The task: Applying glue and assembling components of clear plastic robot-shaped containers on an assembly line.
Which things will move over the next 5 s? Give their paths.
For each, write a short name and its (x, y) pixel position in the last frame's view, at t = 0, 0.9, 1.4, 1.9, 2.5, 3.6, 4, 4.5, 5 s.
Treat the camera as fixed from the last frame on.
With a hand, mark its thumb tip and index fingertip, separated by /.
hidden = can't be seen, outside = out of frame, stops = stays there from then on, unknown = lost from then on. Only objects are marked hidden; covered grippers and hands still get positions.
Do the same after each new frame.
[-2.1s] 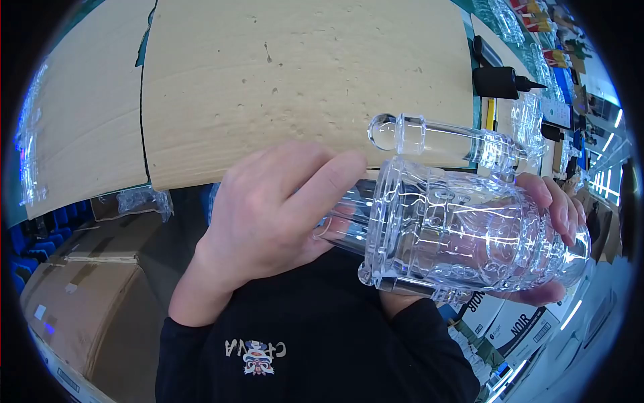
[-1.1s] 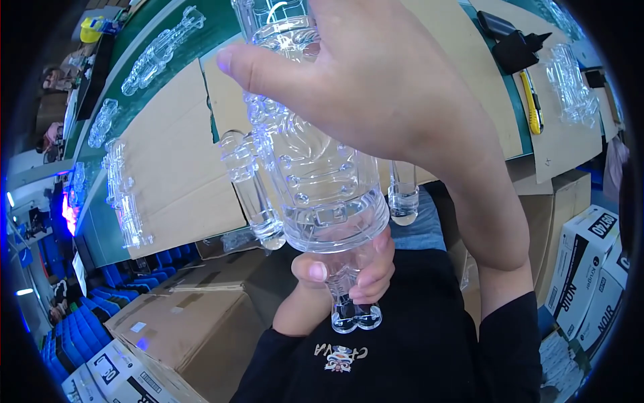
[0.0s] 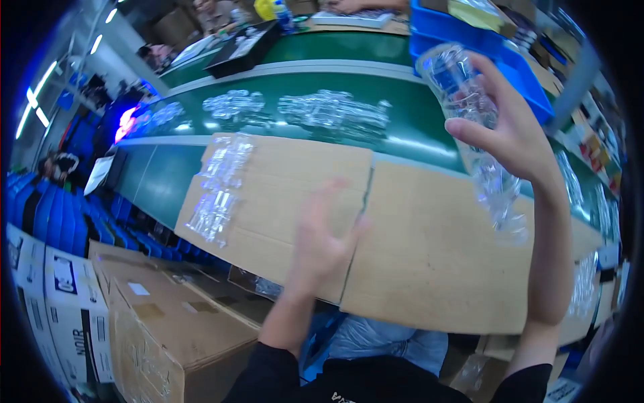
clear plastic robot figure: (481, 141) (462, 134) stops
clear plastic robot legs: hidden (324, 269) (439, 319) (455, 361) (450, 371) (448, 374) stops
black glue bottle with black nozzle: (553, 261) (553, 261) (546, 255) (550, 336) (534, 334) (529, 345) stops
left hand: (363, 223)/(343, 186) (331, 275)/(319, 230) (440, 333)/(457, 294) (461, 365)/(481, 345) (462, 372)/(472, 357) stops
right hand: (457, 125)/(457, 61) (432, 167)/(432, 137) (558, 272)/(546, 259) (571, 333)/(573, 294) (555, 334)/(557, 290) (552, 353)/(561, 309) (548, 358)/(562, 316) (549, 364)/(563, 320) (548, 367)/(562, 321)

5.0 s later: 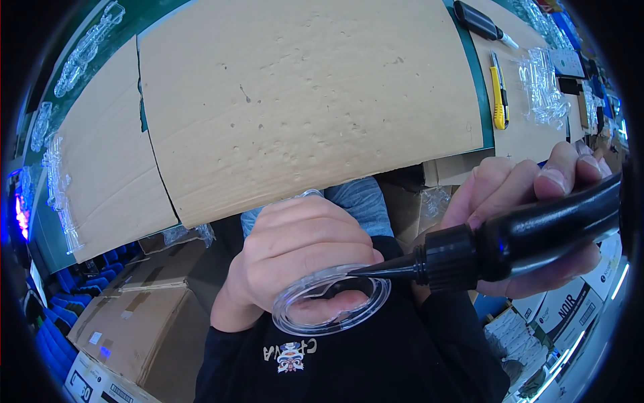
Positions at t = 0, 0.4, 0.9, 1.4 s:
clear plastic robot legs: (331, 295) (327, 294) (323, 295) (318, 291)
black glue bottle with black nozzle: (525, 238) (528, 242) (529, 253) (529, 253)
right hand: (577, 293)/(592, 156) (576, 277)/(589, 150) (578, 267)/(591, 158) (569, 277)/(589, 171)

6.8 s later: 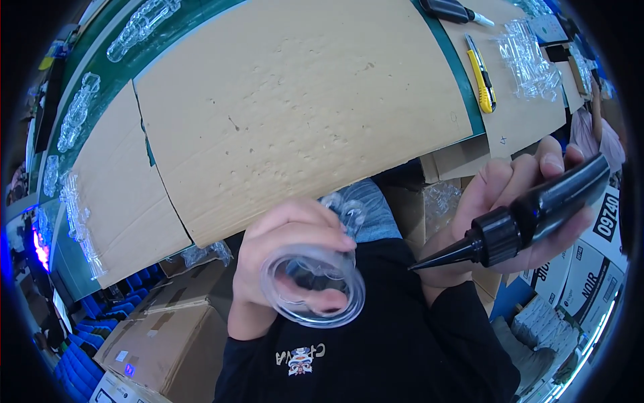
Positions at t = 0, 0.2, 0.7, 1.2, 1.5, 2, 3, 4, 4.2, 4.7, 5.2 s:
clear plastic robot legs: (318, 274) (340, 270) (344, 285) (340, 288) (338, 289) (332, 288) (316, 285) (327, 280) (330, 275) (345, 285) (344, 286)
black glue bottle with black nozzle: (538, 212) (528, 207) (502, 222) (504, 230) (506, 236) (509, 240) (517, 255) (536, 239) (526, 232) (512, 226) (511, 225)
left hand: (364, 274)/(350, 236) (371, 272)/(368, 241) (377, 274)/(376, 252) (375, 278)/(372, 257) (373, 280)/(370, 259) (371, 278)/(365, 258) (367, 280)/(353, 256) (363, 280)/(352, 236) (365, 277)/(367, 238) (369, 273)/(380, 244) (368, 274)/(377, 248)
right hand: (581, 235)/(573, 145) (574, 223)/(562, 138) (564, 263)/(563, 132) (554, 276)/(565, 150) (547, 284)/(570, 161) (537, 290)/(573, 165) (564, 252)/(570, 147) (579, 256)/(578, 162) (575, 256)/(572, 159) (570, 258)/(570, 142) (567, 262)/(568, 142)

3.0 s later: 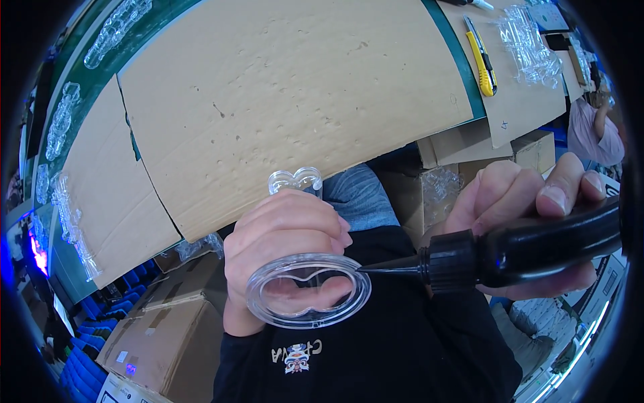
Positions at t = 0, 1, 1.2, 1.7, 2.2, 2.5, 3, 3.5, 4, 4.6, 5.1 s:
clear plastic robot legs: (308, 284) (319, 279) (322, 272) (340, 282) (338, 282) (337, 283) (332, 284) (327, 285) (320, 287) (316, 284) (311, 282)
black glue bottle with black nozzle: (526, 250) (544, 231) (535, 222) (526, 217) (524, 216) (525, 223) (524, 234) (525, 244) (526, 250) (525, 254) (526, 261)
left hand: (364, 277)/(347, 251) (358, 278)/(346, 230) (360, 273)/(362, 231) (365, 268)/(377, 237) (364, 269)/(373, 241) (364, 273)/(373, 242) (364, 274)/(371, 245) (362, 276)/(366, 247) (360, 275)/(361, 248) unknown
right hand: (576, 249)/(582, 135) (589, 252)/(589, 152) (586, 253)/(583, 148) (583, 257)/(583, 130) (581, 262)/(581, 129) (580, 261)/(580, 135) (569, 286)/(583, 172) (554, 300)/(578, 205) (546, 308)/(575, 231) (548, 321)/(582, 239) (554, 312)/(589, 203)

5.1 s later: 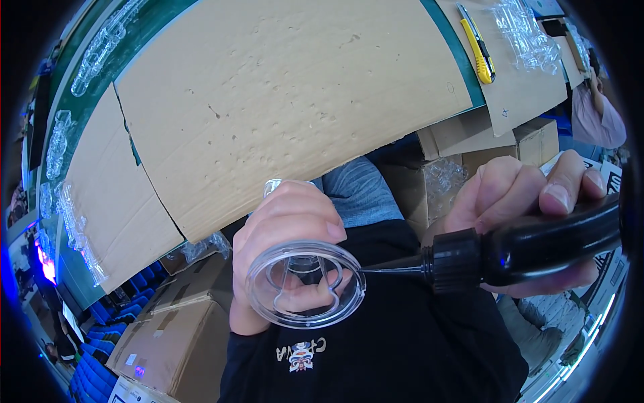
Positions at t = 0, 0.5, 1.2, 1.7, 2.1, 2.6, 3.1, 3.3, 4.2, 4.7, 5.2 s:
clear plastic robot legs: (304, 279) (299, 278) (296, 275) (267, 247) (177, 168) (171, 84) (265, 53) (227, 32) (326, 198) (329, 198) (324, 198)
black glue bottle with black nozzle: (529, 251) (524, 258) (523, 267) (462, 54) (448, 5) (460, 2) stops
clear plastic robot body: hidden hidden hidden outside outside outside outside hidden (478, 147) (468, 147) (433, 136)
left hand: (351, 270)/(342, 236) (345, 270)/(334, 234) (349, 267)/(323, 228) (305, 250)/(276, 202) (245, 174)/(199, 108) (218, 87)/(173, 53) (240, 70)/(201, 36) (219, 52)/(193, 21) (321, 196)/(286, 153) (311, 196)/(282, 155) (313, 212)/(283, 160)
right hand: (560, 306)/(594, 184) (568, 293)/(589, 168) (569, 176)/(546, 91) (487, 49)/(461, 28) (463, 15)/(440, 5) outside unknown

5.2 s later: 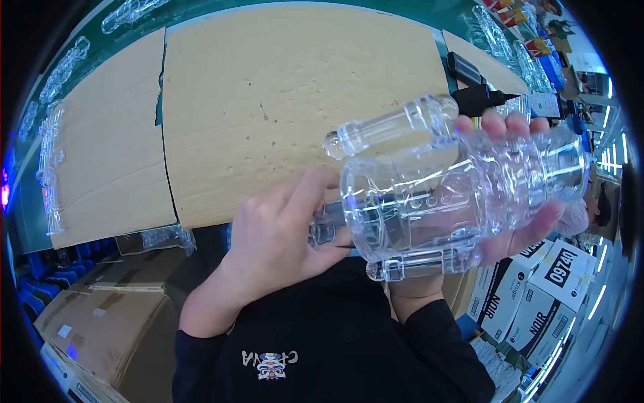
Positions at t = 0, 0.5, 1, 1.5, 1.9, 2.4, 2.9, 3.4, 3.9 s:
clear plastic robot legs: (332, 222) (295, 281) (325, 220) outside outside outside outside outside hidden
black glue bottle with black nozzle: (478, 99) (478, 99) (478, 99) (478, 99) (478, 99) (478, 99) (477, 100) (514, 179) (487, 175)
clear plastic robot body: (458, 196) (307, 101) (430, 126) outside outside outside outside outside hidden
clear plastic robot legs: hidden hidden hidden hidden (55, 205) (86, 134) (268, 206) (357, 247) (365, 255)
left hand: (341, 229)/(336, 180) (283, 288)/(350, 227) (356, 224)/(332, 164) (130, 115)/(101, 101) (69, 161)/(49, 167) (82, 129)/(72, 118) (279, 219)/(271, 151) (367, 245)/(381, 209) (377, 252)/(390, 228)
right hand: (556, 231)/(543, 121) outside (500, 69)/(455, 11) unknown

